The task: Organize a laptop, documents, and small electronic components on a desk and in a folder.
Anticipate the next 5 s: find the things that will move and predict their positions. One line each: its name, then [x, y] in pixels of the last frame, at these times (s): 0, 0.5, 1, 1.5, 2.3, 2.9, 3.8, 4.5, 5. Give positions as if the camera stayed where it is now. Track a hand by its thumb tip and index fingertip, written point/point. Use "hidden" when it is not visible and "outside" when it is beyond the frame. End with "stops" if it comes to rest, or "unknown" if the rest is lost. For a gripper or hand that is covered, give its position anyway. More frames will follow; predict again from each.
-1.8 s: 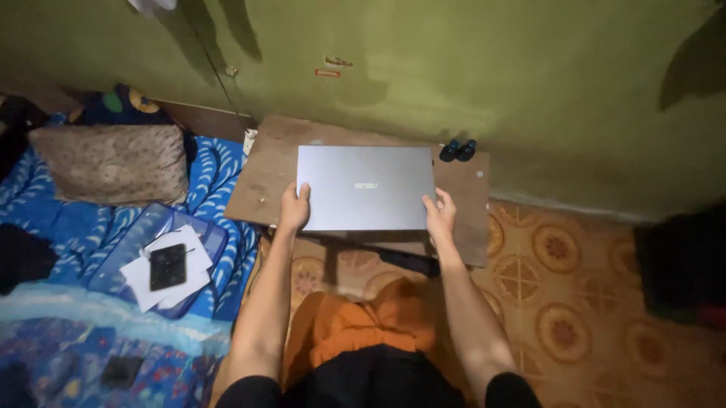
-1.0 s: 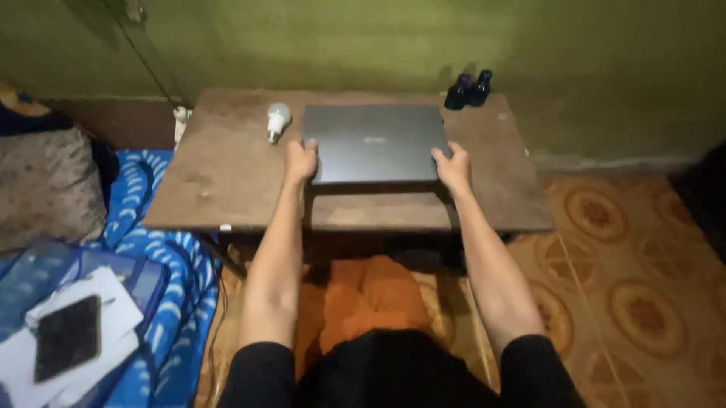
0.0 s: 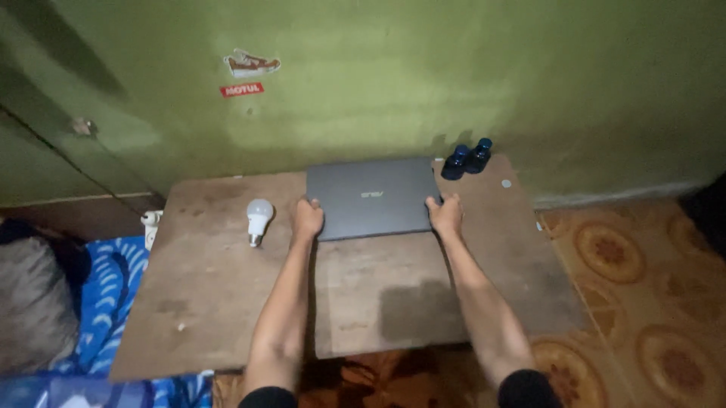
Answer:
black-framed eyeglasses: outside outside outside outside outside outside outside outside [155, 319]
left hand: [316, 200]/[311, 202] [319, 193]/[315, 194] [319, 193]/[312, 188] [314, 244]/[301, 223] outside outside outside outside [141, 370]/[153, 347]
right hand: [428, 199]/[444, 194] [426, 193]/[442, 186] [427, 195]/[441, 189] [391, 211]/[404, 189] outside outside outside [23, 381]/[28, 369] [211, 292]/[204, 282]

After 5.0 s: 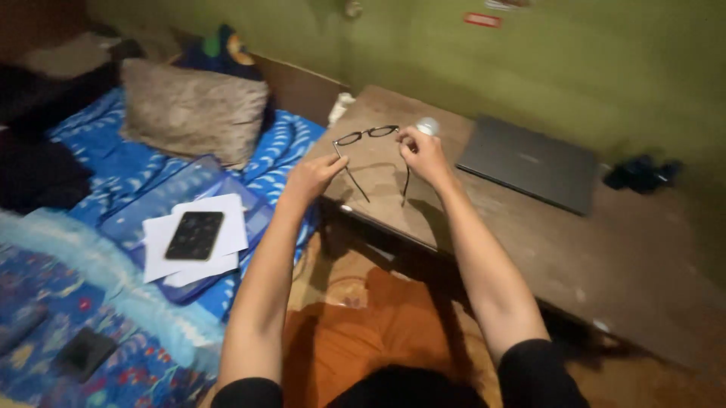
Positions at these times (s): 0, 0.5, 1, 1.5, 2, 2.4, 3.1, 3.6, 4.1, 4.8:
black-framed eyeglasses: [368, 136] [446, 158] [467, 176] [496, 194] [554, 201] [619, 221] [639, 224] [662, 249] stops
left hand: [331, 172]/[347, 160] [427, 158]/[432, 154] [455, 174]/[455, 176] [492, 200]/[491, 193] [504, 208]/[514, 196] [503, 208]/[509, 202] [481, 199]/[489, 187] [345, 188]/[342, 175] [216, 257]/[201, 249] [190, 251]/[178, 263]
right hand: [402, 144]/[400, 136] [468, 187]/[462, 172] [472, 193]/[480, 171] [502, 201]/[505, 190] [565, 214]/[572, 206] [619, 230]/[635, 225] [619, 218]/[636, 216] [363, 165]/[368, 151] [245, 221]/[242, 203] [207, 222]/[211, 203]

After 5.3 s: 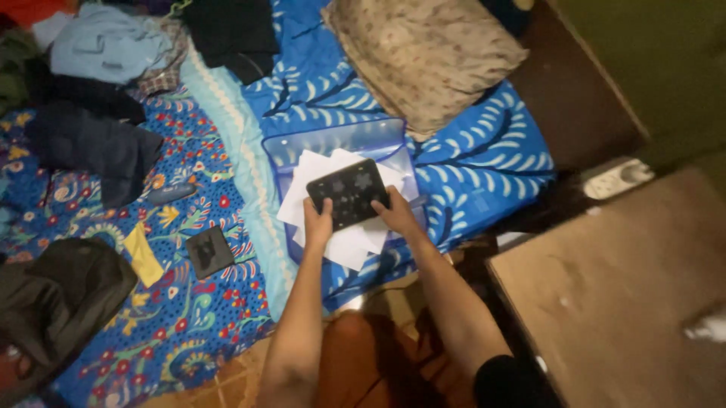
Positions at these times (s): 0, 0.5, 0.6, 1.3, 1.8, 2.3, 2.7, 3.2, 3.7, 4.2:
small black tablet: [348, 195] [440, 197] [487, 208] [669, 234] [673, 221] [686, 212] [671, 217] stops
left hand: [332, 200]/[323, 196] [390, 194]/[394, 192] [432, 206]/[435, 205] [640, 228]/[625, 222] [658, 217]/[642, 203] [648, 214]/[635, 199] [471, 194]/[464, 181] [305, 215]/[298, 213] [316, 221]/[315, 231] [307, 210]/[301, 202]
right hand: [372, 203]/[381, 194] [483, 211]/[491, 183] [536, 225]/[552, 200] [723, 256]/outside outside outside [539, 192]/[545, 178] [388, 201]/[394, 187] [371, 233]/[379, 237] [381, 215]/[389, 221]

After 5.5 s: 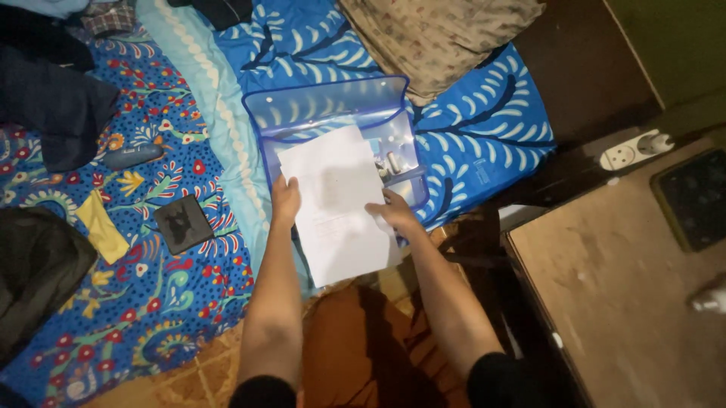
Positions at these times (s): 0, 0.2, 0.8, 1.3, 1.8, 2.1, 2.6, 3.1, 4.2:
small black tablet: [694, 198] [694, 198] [694, 198] [694, 198] [694, 198] [694, 198] [694, 198] [694, 198] [717, 193]
stack of white papers: [337, 204] [333, 212] [339, 216] [334, 199] [378, 184] [417, 208] [557, 251] [573, 261] [592, 275]
left hand: [295, 178]/[296, 170] [297, 172]/[295, 169] [297, 184]/[289, 191] [310, 187]/[304, 184] [348, 175]/[352, 171] [403, 196]/[389, 185] [554, 221]/[536, 201] [587, 239]/[567, 210] [611, 304]/[622, 259]
right hand: [367, 206]/[376, 193] [365, 196]/[378, 179] [366, 195]/[366, 190] [362, 190]/[369, 169] [425, 196]/[437, 176] [465, 227]/[492, 204] [622, 293]/[642, 285] outside/[720, 281] [715, 249]/outside

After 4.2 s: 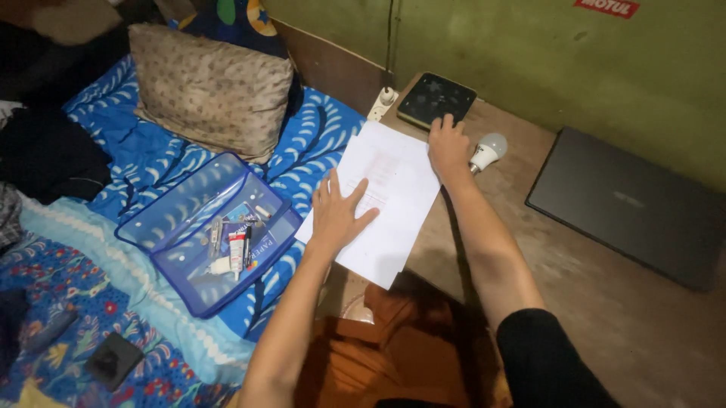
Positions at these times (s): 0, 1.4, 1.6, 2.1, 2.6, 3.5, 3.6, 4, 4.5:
stack of white papers: [377, 202] [426, 136] stops
white light bulb: [488, 152] [488, 152] [488, 152] [489, 147] [490, 133] [460, 81] stops
left hand: [376, 212]/[365, 180] [394, 157]/[386, 146] [351, 178]/[348, 175] [283, 244]/[269, 233] [289, 241]/[279, 230] [299, 238]/[292, 230] [299, 237]/[291, 230] [293, 254]/[285, 244] [207, 304]/[193, 296]
right hand: [440, 136]/[441, 125] [444, 150]/[444, 139] [420, 155]/[427, 143] [458, 174]/[472, 154] [487, 152]/[498, 141] [478, 94]/[484, 82] [478, 94]/[486, 81] [422, 117]/[431, 96] [233, 214]/[223, 194]

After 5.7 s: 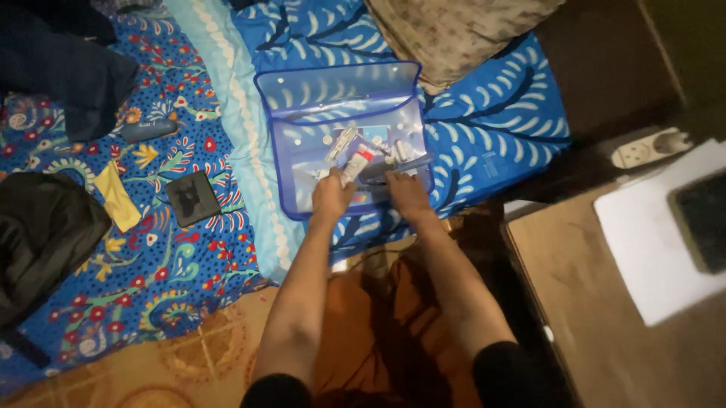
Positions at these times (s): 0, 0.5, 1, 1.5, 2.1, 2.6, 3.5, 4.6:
white tube with red band: [356, 164] [453, 139] outside outside outside outside stops
black pen: [379, 178] [502, 153] outside outside outside outside stops
small white glue bottle: [322, 175] [322, 175] [322, 175] [322, 175] [322, 175] [322, 175] [336, 175] [414, 123]
small clear plastic case: [343, 142] [343, 142] [343, 142] [343, 142] [343, 142] [343, 142] [341, 135] [456, 105]
left hand: [353, 185]/[338, 178] [439, 169]/[424, 154] [707, 295]/[687, 270] outside outside [456, 168]/[452, 152] [336, 186]/[335, 165] [427, 138]/[408, 102]
right hand: [390, 187]/[386, 174] [487, 167]/[498, 171] outside outside outside [563, 162]/[573, 154] [345, 159]/[330, 138] [447, 121]/[466, 112]

